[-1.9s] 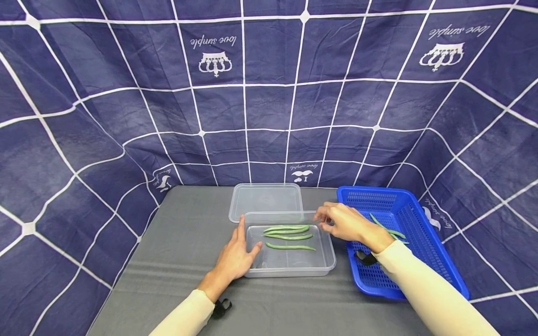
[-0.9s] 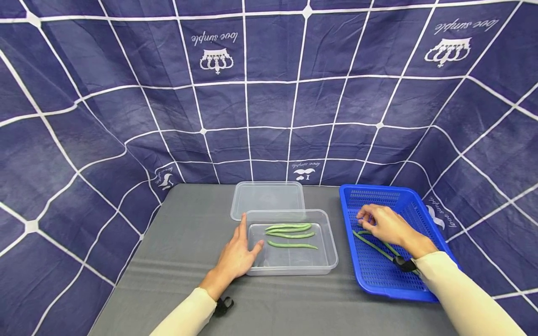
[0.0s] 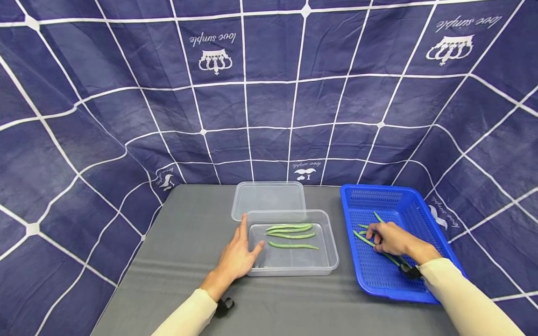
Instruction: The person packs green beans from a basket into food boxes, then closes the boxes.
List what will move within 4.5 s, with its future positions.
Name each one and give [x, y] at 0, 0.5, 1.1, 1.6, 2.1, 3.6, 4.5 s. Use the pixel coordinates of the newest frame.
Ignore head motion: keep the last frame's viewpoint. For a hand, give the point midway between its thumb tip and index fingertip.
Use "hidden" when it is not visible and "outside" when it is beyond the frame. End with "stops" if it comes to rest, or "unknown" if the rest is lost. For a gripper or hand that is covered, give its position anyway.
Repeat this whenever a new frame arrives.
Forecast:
green bean: [375, 246] [376, 246] [380, 241] [379, 237] [373, 233] [340, 224] [323, 222]
right hand: [374, 249] [375, 248] [379, 244] [379, 239] [370, 234] [339, 227] [322, 226]

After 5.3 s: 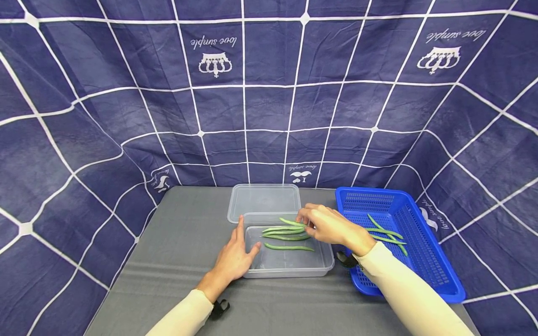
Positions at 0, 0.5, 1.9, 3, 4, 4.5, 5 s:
green bean: [301, 225] [292, 228] [286, 242] stops
right hand: [300, 229] [291, 232] [288, 238] [318, 226] [357, 221] [372, 233] [376, 236]

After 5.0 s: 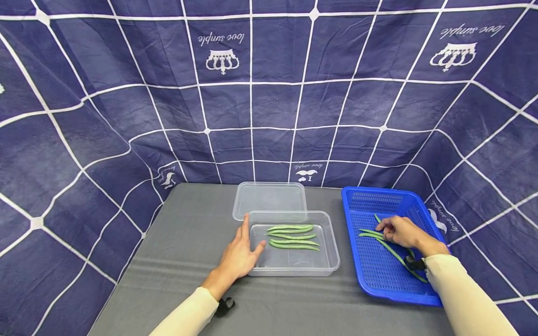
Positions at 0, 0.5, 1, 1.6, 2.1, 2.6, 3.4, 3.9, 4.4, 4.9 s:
green bean: [382, 235] [383, 234] [384, 230] [381, 225] [377, 223] [365, 220] [349, 219] [333, 223] [316, 228] [303, 233]
right hand: [383, 237] [383, 238] [382, 234] [376, 229] [372, 226] [362, 225] [346, 224] [332, 228] [315, 234] [303, 238]

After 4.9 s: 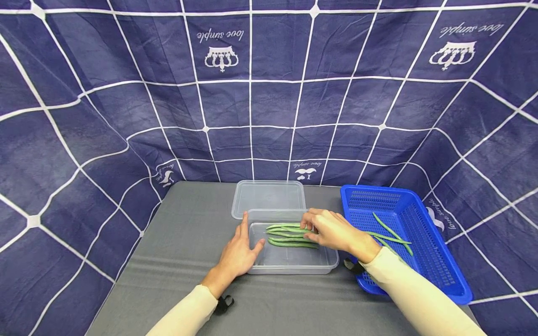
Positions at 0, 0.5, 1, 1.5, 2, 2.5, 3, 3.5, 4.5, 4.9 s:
green bean: [303, 231] [294, 236] [290, 242] [289, 248] [293, 250] stops
green bean: [384, 245] [384, 245] [384, 245] [384, 245] [384, 245] [384, 245] [384, 245] [384, 245] [384, 245] [400, 258]
right hand: [302, 237] [293, 242] [288, 246] [288, 248] [291, 246] [302, 243] [316, 234] [335, 226] [380, 246] [393, 257]

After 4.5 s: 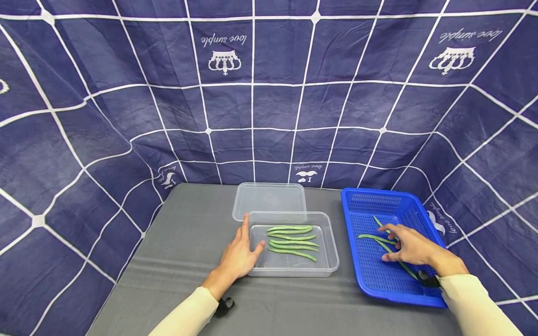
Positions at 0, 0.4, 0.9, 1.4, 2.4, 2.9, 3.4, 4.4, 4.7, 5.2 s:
green bean: [398, 259] [398, 259] [400, 261] [398, 258] [381, 241] [371, 241] [361, 240] [340, 236] [332, 236] [318, 240]
right hand: [381, 249] [393, 260] [398, 262] [396, 256] [380, 242] [368, 241] [359, 242] [337, 239] [327, 238] [314, 243]

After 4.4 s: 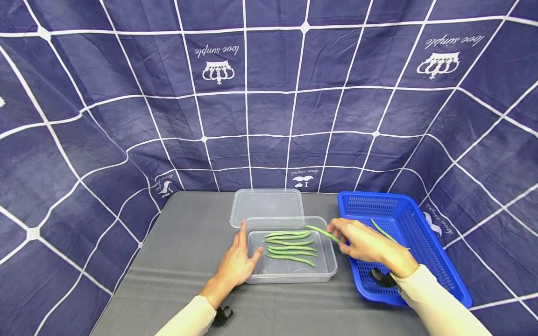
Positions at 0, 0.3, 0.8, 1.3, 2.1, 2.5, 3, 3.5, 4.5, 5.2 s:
green bean: [335, 239] [328, 239] [314, 244] [301, 250] [291, 257] [286, 268] stops
right hand: [333, 242] [324, 242] [311, 247] [300, 255] [290, 261] [291, 261] [297, 260] [305, 255] [324, 243] [346, 231]

